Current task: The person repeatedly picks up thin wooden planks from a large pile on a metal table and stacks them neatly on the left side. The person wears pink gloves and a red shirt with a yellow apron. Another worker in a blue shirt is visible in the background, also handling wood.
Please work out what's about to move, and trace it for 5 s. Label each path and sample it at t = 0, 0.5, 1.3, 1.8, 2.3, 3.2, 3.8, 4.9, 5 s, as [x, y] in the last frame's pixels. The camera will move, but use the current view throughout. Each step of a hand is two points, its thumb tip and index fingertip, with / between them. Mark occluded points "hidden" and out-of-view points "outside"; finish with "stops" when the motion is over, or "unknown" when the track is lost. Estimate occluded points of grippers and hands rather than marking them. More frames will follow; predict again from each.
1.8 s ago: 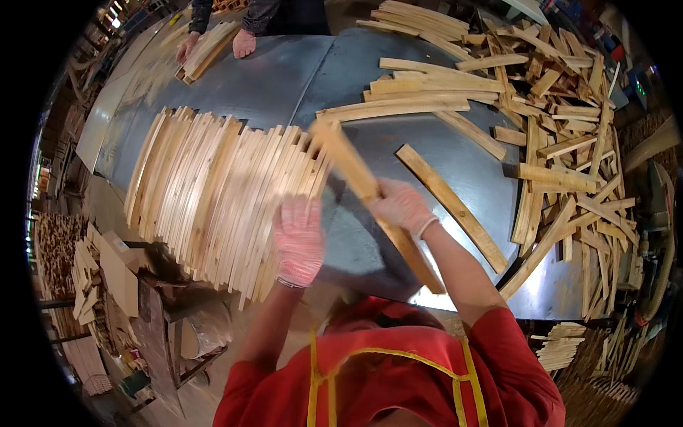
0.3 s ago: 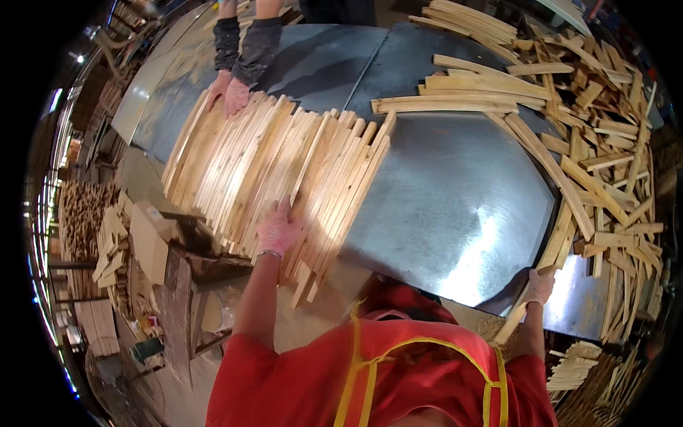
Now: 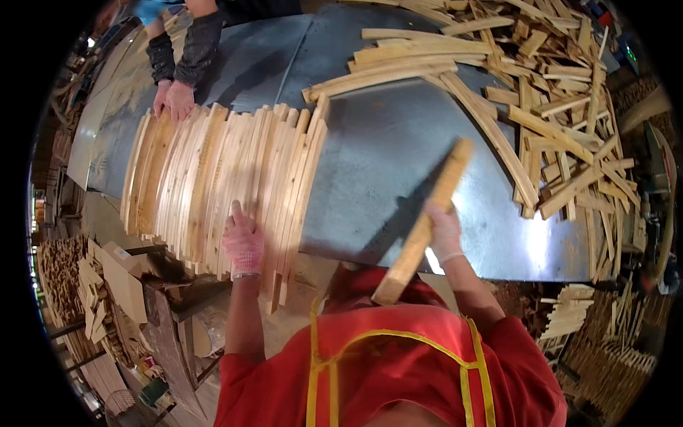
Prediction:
wooden plank: [426, 224] [315, 223] hidden hidden hidden hidden hidden hidden hidden
wooden plank: [578, 184] [578, 184] [499, 214] [473, 205] [313, 178] [305, 182] hidden hidden hidden
wooden plank: hidden hidden [547, 129] [547, 129] [547, 129] [504, 116] [313, 177] hidden hidden
left hand: [256, 225]/[234, 203] [299, 250]/[290, 219] [282, 226]/[267, 199] [303, 238]/[292, 211] [305, 224]/[295, 197] [298, 231]/[296, 205] [308, 240]/[295, 218] [427, 224]/[436, 198] [425, 223]/[435, 198]
right hand: [429, 201]/[435, 197] [328, 224]/[313, 206] [496, 208]/[501, 200] [461, 212]/[484, 193] [322, 198]/[321, 192] [509, 142]/[508, 133] [385, 186]/[391, 167] [561, 239]/[573, 236] [558, 239]/[570, 235]

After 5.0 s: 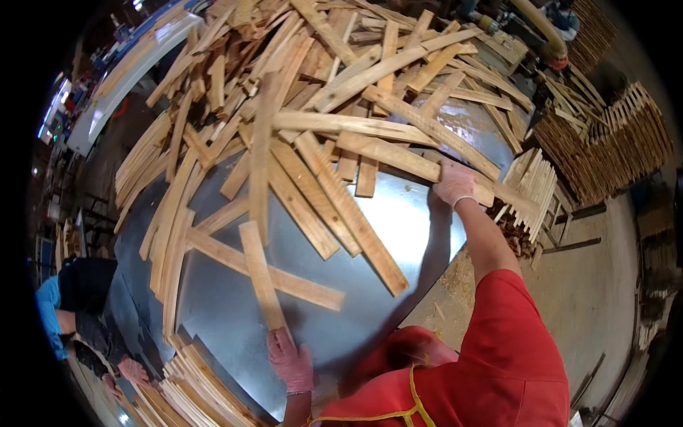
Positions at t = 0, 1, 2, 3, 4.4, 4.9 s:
wooden plank: [264, 282] [243, 312] [219, 402] hidden hidden hidden
wooden plank: [429, 171] [489, 218] hidden [415, 285] [415, 285] [424, 284]
wooden plank: hidden hidden [271, 425] [212, 405] hidden hidden
wooden plank: hidden hidden [263, 336] [295, 308] hidden hidden
left hand: [300, 347]/[281, 330] [283, 368]/[261, 355] outside [235, 425]/[215, 417] [389, 425]/[386, 417] [403, 303]/[401, 288]
right hand: [432, 186]/[441, 164] [418, 202]/[419, 195] [288, 414]/[275, 406] [314, 330]/[316, 291] [452, 366]/[452, 351] [492, 366]/[499, 353]

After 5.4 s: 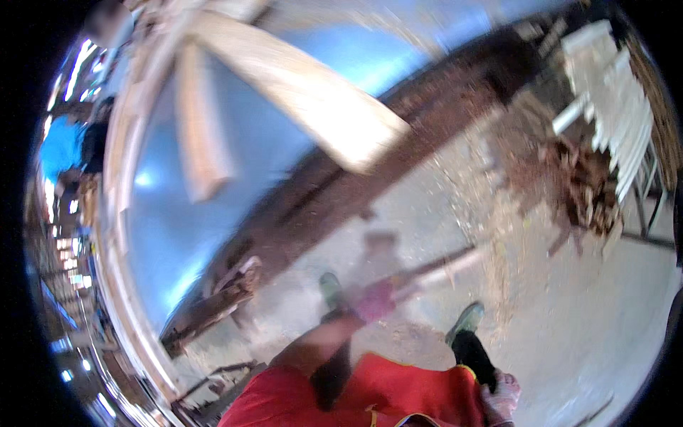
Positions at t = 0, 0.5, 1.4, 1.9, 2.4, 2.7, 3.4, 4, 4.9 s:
wooden plank: [422, 280] [172, 304] [132, 296] [132, 293] [132, 293] hidden hidden hidden hidden
wooden plank: [141, 159] [141, 159] [133, 170] [148, 151] [158, 151] [160, 250] [141, 229] [142, 269] hidden
wooden plank: hidden hidden hidden [175, 104] [175, 104] [175, 104] [166, 187] [173, 260] hidden
wooden plank: hidden hidden hidden hidden hidden [127, 217] [129, 222] [129, 222] [93, 62]
wooden plank: hidden hidden hidden hidden outside outside outside [120, 269] hidden
left hand: [387, 307]/[390, 291] [219, 385]/[218, 370] [160, 324]/[144, 312] [157, 331]/[148, 319] [165, 318]/[147, 302] [157, 266]/[144, 256] [162, 277]/[144, 257] [170, 346]/[164, 333] [184, 329]/[164, 319]
right hand: [483, 392]/[497, 374] [471, 320]/[484, 291] [126, 203]/[126, 194] [142, 207]/[149, 196] [144, 182]/[159, 143] [154, 240]/[164, 228] [263, 0]/outside [141, 275]/[158, 275] [100, 90]/[129, 60]

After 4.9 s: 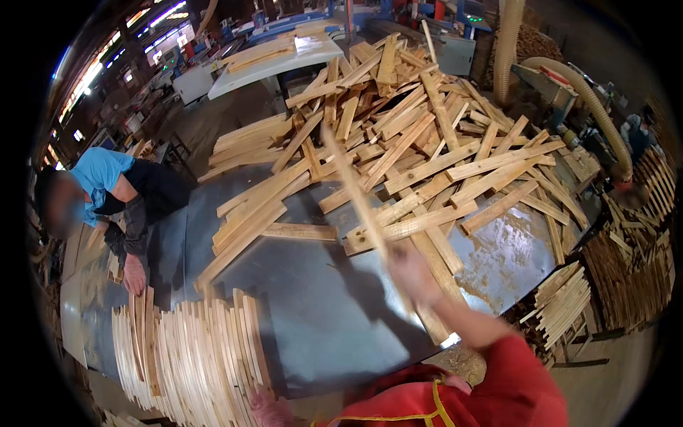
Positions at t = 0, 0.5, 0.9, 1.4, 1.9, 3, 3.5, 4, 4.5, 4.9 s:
wooden plank: [414, 225] [419, 226] [364, 324] [283, 344] [272, 367] hidden hidden hidden hidden hidden
wooden plank: hidden hidden hidden [410, 309] [350, 308] [280, 368] hidden hidden hidden hidden
wooden plank: hidden hidden hidden [387, 297] [395, 285] [292, 352] hidden hidden hidden hidden
wooden plank: hidden hidden hidden [403, 208] [403, 208] [349, 296] [294, 361] [290, 354] hidden hidden
tan wooden plank: hidden hidden hidden hidden hidden hidden hidden [247, 343] [211, 370] [211, 370]
wooden plank: [296, 232] [296, 232] [296, 232] [296, 232] [296, 232] [296, 232] [296, 232] [296, 232] [296, 232] [289, 283]
left hand: [285, 396]/[263, 384] [353, 377]/[335, 357] [360, 368]/[337, 343] [297, 396]/[279, 380] [346, 369]/[321, 351] outside [278, 424]/[288, 419] [268, 404]/[264, 395] [283, 400]/[257, 391] [305, 387]/[280, 372]
right hand: [386, 257]/[390, 238] [399, 245]/[392, 231] [388, 305]/[389, 295] [405, 307]/[406, 300] [401, 271]/[414, 249] [338, 306]/[342, 279] [311, 387]/[306, 361] [303, 366]/[301, 345] [303, 272]/[298, 258] [330, 326]/[331, 303]

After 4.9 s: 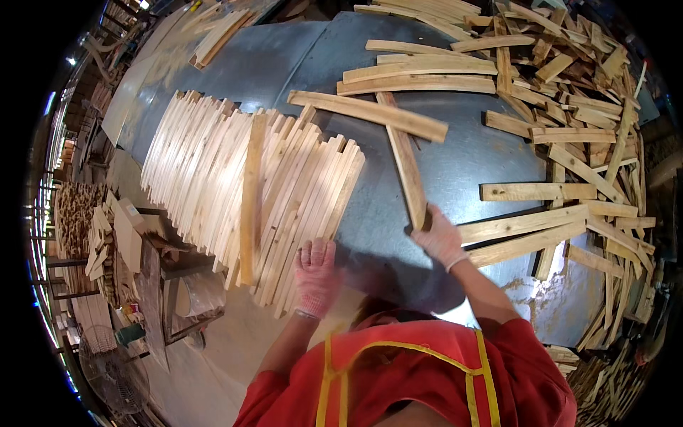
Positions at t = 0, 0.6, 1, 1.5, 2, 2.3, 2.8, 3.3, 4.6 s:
wooden plank: [403, 160] [368, 203] [343, 210] hidden hidden hidden hidden hidden hidden
wooden plank: [521, 223] [521, 223] [521, 223] [439, 199] [343, 229] [340, 232] [340, 232] hidden hidden
wooden plank: [525, 243] [454, 251] [421, 242] [421, 242] [421, 242] [416, 248] [399, 236] [390, 258] [361, 216]
wooden plank: hidden hidden [552, 221] [552, 221] [552, 221] [552, 221] [458, 189] [425, 245] [383, 218]
left hand: [341, 271]/[329, 242] [345, 268]/[340, 244] [320, 266]/[316, 237] [385, 252]/[378, 223] [349, 300]/[340, 273] [375, 300]/[367, 268] [366, 293]/[363, 265] [364, 326]/[379, 297] [348, 290]/[347, 265]
right hand: [413, 231]/[427, 208] [447, 242]/[463, 220] [437, 249]/[452, 233] [438, 239]/[444, 226] [343, 260]/[347, 242] [441, 210]/[448, 184] [488, 223]/[492, 191] [428, 284]/[430, 264] [527, 218]/[526, 191]

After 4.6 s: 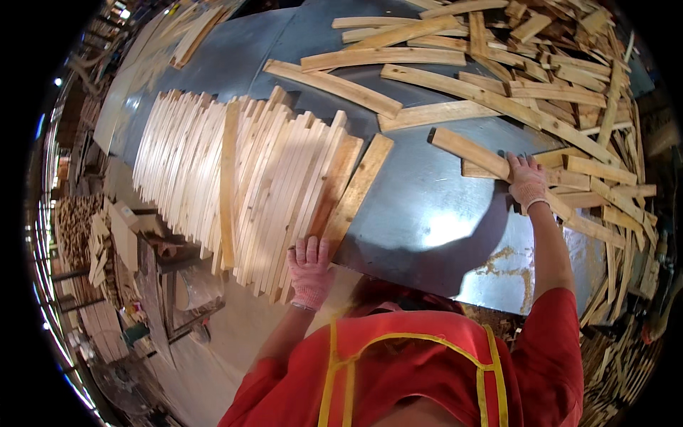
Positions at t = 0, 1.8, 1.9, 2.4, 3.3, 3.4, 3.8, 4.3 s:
wooden plank: [502, 169] [351, 196] [351, 196] hidden hidden hidden hidden hidden
wooden plank: hidden [394, 197] [361, 201] [349, 212] hidden hidden hidden hidden
wooden plank: hidden hidden hidden hidden [326, 212] [298, 185] [256, 182] [245, 207]
wooden plank: hidden hidden hidden hidden [349, 220] [349, 220] [349, 220] [343, 207]
wooden plank: hidden hidden hidden hidden [423, 157] [423, 157] [425, 157] [347, 213]
left hand: [329, 269]/[325, 242] [334, 267]/[315, 238] [341, 265]/[320, 235] [326, 235]/[311, 216] [288, 253]/[279, 247] [296, 243]/[284, 233] [259, 236]/[247, 230] [358, 288]/[336, 259]
right hand: [511, 181]/[506, 152] [405, 163]/[408, 171] [366, 193]/[375, 198] [347, 123]/[348, 126] [323, 218]/[334, 206] [305, 218]/[314, 204] [427, 164]/[434, 133] [375, 207]/[376, 206]

